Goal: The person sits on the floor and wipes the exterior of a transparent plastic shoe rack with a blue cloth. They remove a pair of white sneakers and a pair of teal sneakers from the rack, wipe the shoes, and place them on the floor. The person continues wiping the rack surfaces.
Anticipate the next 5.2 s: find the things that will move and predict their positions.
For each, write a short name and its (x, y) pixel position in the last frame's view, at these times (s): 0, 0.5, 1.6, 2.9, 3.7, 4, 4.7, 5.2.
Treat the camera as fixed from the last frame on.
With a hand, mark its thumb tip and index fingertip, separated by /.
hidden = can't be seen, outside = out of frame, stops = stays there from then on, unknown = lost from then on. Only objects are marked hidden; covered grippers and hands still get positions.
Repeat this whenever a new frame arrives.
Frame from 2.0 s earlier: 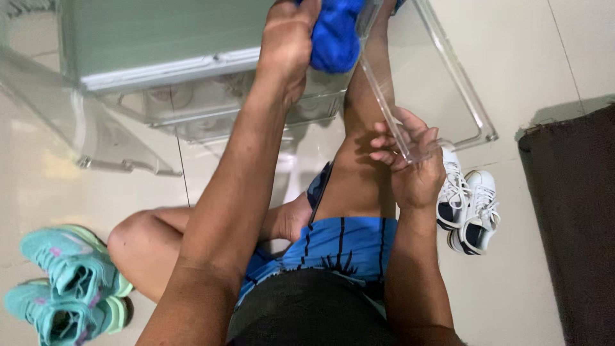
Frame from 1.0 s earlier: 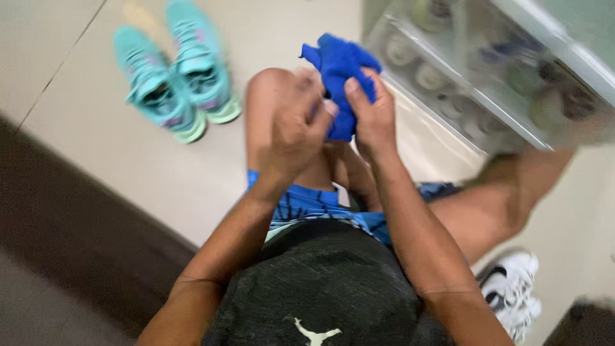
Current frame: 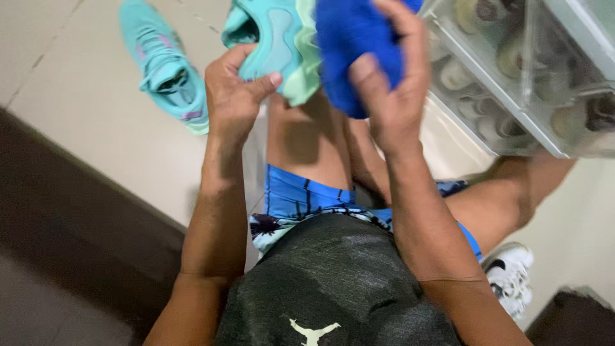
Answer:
blue cloth: (357, 50) (386, 47) (356, 51) (396, 25) (391, 71) (347, 40) (335, 37) (397, 19)
teal sneaker: (274, 43) (300, 62) (313, 74) (311, 62) (297, 42) (295, 56) (267, 52) (257, 39)
left hand: (279, 78)/(275, 54) (267, 68)/(280, 71) (319, 109)/(291, 101) (315, 104)/(295, 101) (267, 29)/(295, 19) (278, 42)/(311, 29) (268, 54)/(289, 35) (247, 67)/(268, 46)
right hand: (356, 73)/(381, 18) (392, 8)/(395, 7) (341, 84)/(353, 53) (389, 23)/outside (405, 78)/(410, 56) (366, 74)/(379, 44) (331, 64)/(342, 43) (436, 11)/(429, 0)

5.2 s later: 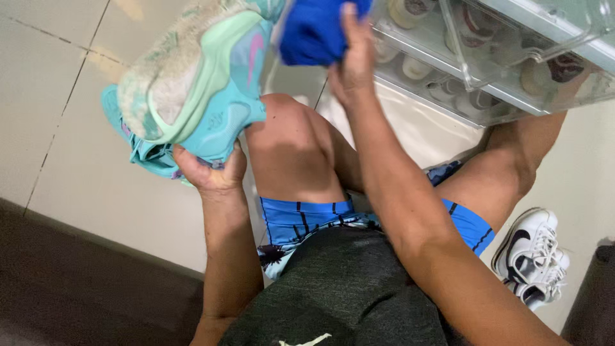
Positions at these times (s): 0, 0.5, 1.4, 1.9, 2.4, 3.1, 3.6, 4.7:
blue cloth: (317, 31) (321, 22) (234, 55) (323, 37) (335, 89) (350, 151) (487, 177) (554, 162)
teal sneaker: (200, 82) (223, 87) (194, 88) (201, 69) (261, 93) (294, 99) (397, 199) (539, 96)
left hand: (183, 121)/(198, 95) (189, 132)/(206, 102) (184, 101)/(197, 75) (256, 124)/(238, 110) (283, 159)/(287, 142) (303, 157)/(299, 150) (383, 233)/(400, 220) (505, 184)/(536, 148)
right hand: (349, 14)/(342, 4) (325, 14)/outside (265, 82)/(256, 50) (331, 44)/(338, 12) unknown

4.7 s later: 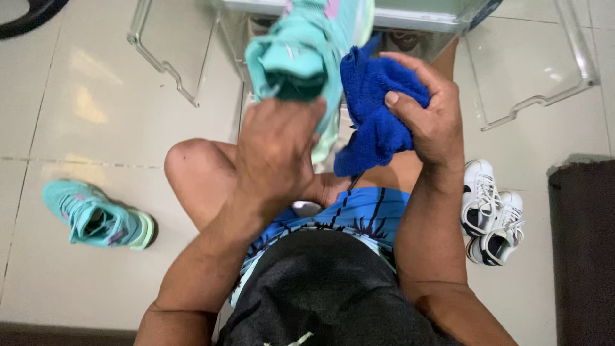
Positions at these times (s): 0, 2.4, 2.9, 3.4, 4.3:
blue cloth: (378, 111) (323, 112) (323, 112) (319, 119) (161, 173)
teal sneaker: (98, 215) (98, 215) (98, 215) (98, 215) (85, 189)
right hand: (390, 100)/(384, 61) (330, 110)/(330, 71) (329, 110)/(327, 72) (320, 107)/(317, 76) (154, 150)/(149, 145)

